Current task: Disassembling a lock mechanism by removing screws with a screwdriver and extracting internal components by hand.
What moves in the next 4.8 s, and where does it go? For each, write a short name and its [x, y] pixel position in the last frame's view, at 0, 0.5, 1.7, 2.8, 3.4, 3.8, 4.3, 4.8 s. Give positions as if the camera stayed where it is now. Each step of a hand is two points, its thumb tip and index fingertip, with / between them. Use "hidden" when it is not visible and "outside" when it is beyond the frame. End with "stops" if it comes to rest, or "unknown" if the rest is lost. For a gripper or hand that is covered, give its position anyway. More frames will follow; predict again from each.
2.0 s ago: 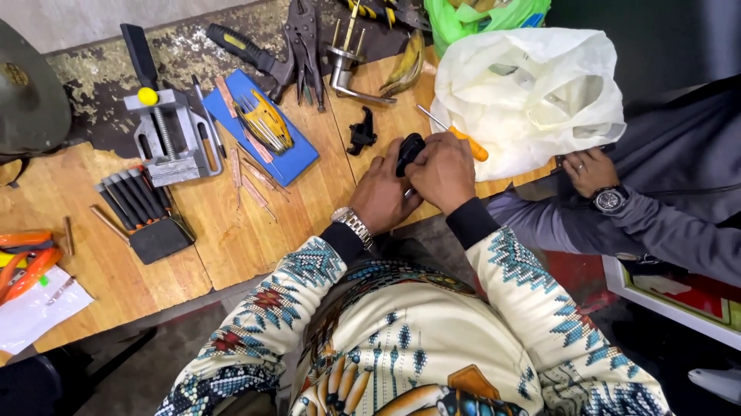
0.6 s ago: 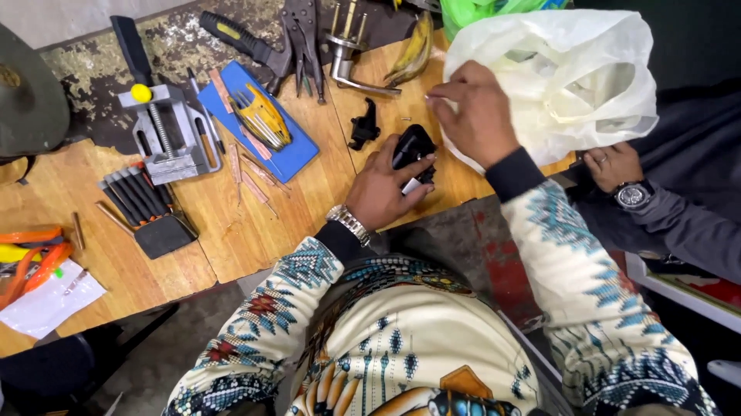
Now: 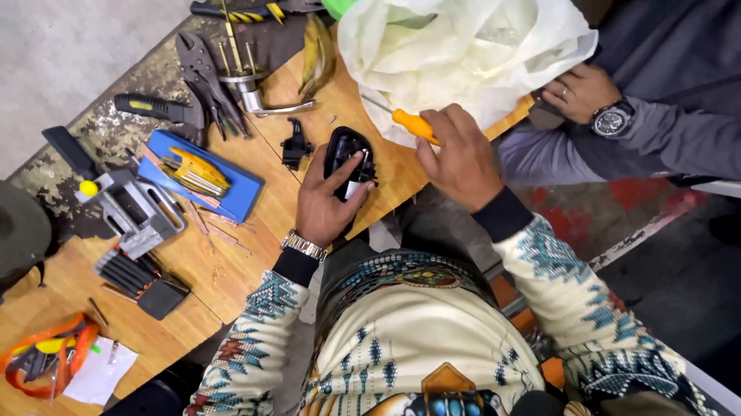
orange-handled screwdriver: [405, 119] [419, 165] [386, 163] [395, 166] [397, 162] [393, 161] [384, 168] [384, 154]
right hand: [420, 137]/[422, 114] [436, 166]/[440, 160] [389, 161]/[413, 168] [397, 176]/[396, 157] [404, 174]/[403, 156] [399, 172]/[405, 158] [386, 180]/[391, 163] [375, 162]/[393, 140]

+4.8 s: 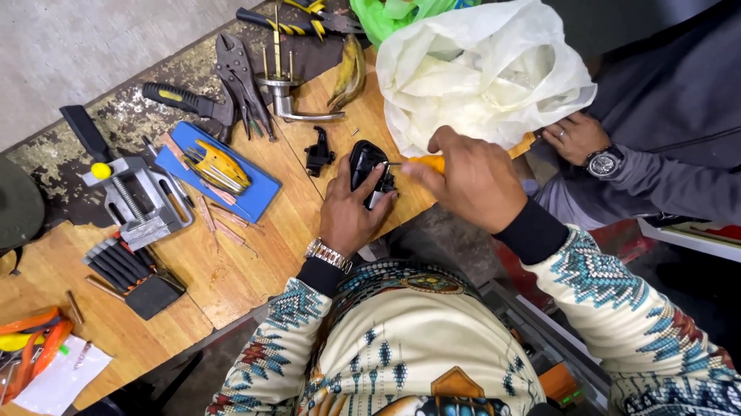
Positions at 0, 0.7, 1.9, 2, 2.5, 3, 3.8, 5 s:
orange-handled screwdriver: [425, 164] [441, 158] hidden hidden [388, 146] stops
left hand: [393, 194]/[381, 165] [393, 195]/[380, 166] [391, 197]/[383, 169] [390, 197]/[383, 169] [391, 195]/[381, 164] [391, 197]/[380, 165] [391, 194]/[361, 162] [392, 194]/[361, 161]
right hand: [410, 171]/[428, 153] [441, 170]/[447, 149] [355, 128]/[354, 123] [352, 129]/[350, 121] [390, 170]/[389, 156] [383, 173]/[385, 158] [376, 172]/[380, 157] [375, 169]/[379, 154]

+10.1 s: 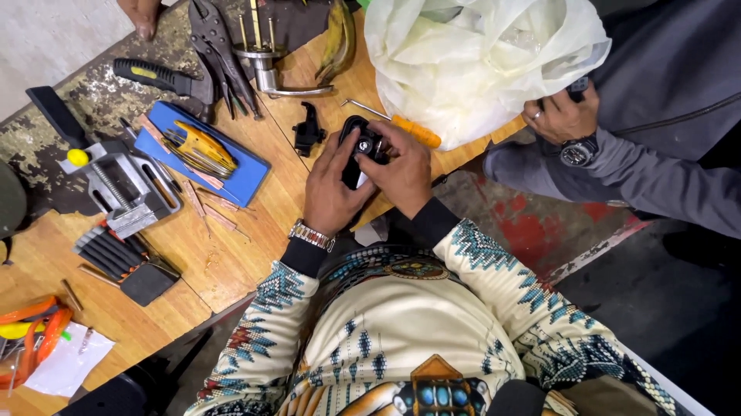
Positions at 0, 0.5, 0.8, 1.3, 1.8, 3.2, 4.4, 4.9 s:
right hand: [356, 156]/[372, 122] [359, 154]/[376, 120] [362, 157]/[375, 127] [359, 153]/[374, 131] [366, 157]/[380, 128] [369, 167]/[382, 127] [373, 169]/[384, 132] [358, 165]/[379, 141]

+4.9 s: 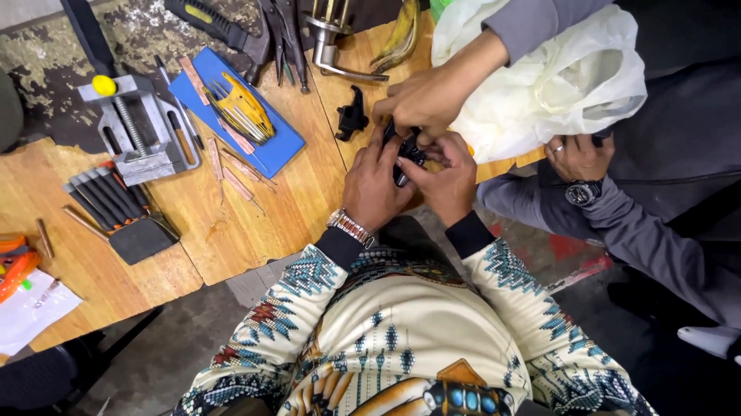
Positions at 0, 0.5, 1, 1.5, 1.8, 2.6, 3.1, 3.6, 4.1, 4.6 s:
black retaining ring with spring: [415, 153] [420, 147] [421, 151] [428, 155] [429, 161] [431, 153] [480, 84] stops
right hand: [397, 160]/[422, 140] [401, 163]/[430, 133] [401, 165]/[429, 132] [402, 170]/[437, 132] [413, 179]/[447, 137] [438, 155]/[435, 155] [428, 155]/[421, 143] [434, 158]/[431, 149] [438, 160]/[438, 143] [435, 156]/[433, 147]

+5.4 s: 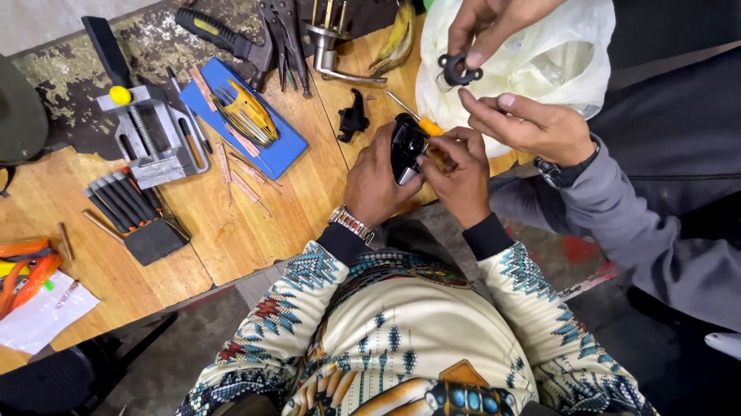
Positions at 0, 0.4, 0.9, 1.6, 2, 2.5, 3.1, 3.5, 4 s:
black lock housing: [406, 148] [407, 147] [410, 148] [420, 153] [421, 154] [412, 152] [405, 151] stops
left hand: [424, 176]/[394, 121] [424, 175]/[396, 121] [431, 174]/[400, 120] [439, 181]/[412, 124] [438, 184]/[413, 122] [426, 183]/[405, 122] [421, 178]/[396, 133] [415, 181]/[392, 135] [418, 182]/[398, 126]
right hand: [424, 155]/[433, 136] [419, 156]/[429, 137] [429, 157]/[434, 140] [441, 170]/[436, 152] [448, 175]/[445, 148] [433, 169]/[439, 150] [409, 152]/[422, 140] [408, 151]/[419, 142] [415, 152]/[426, 144]

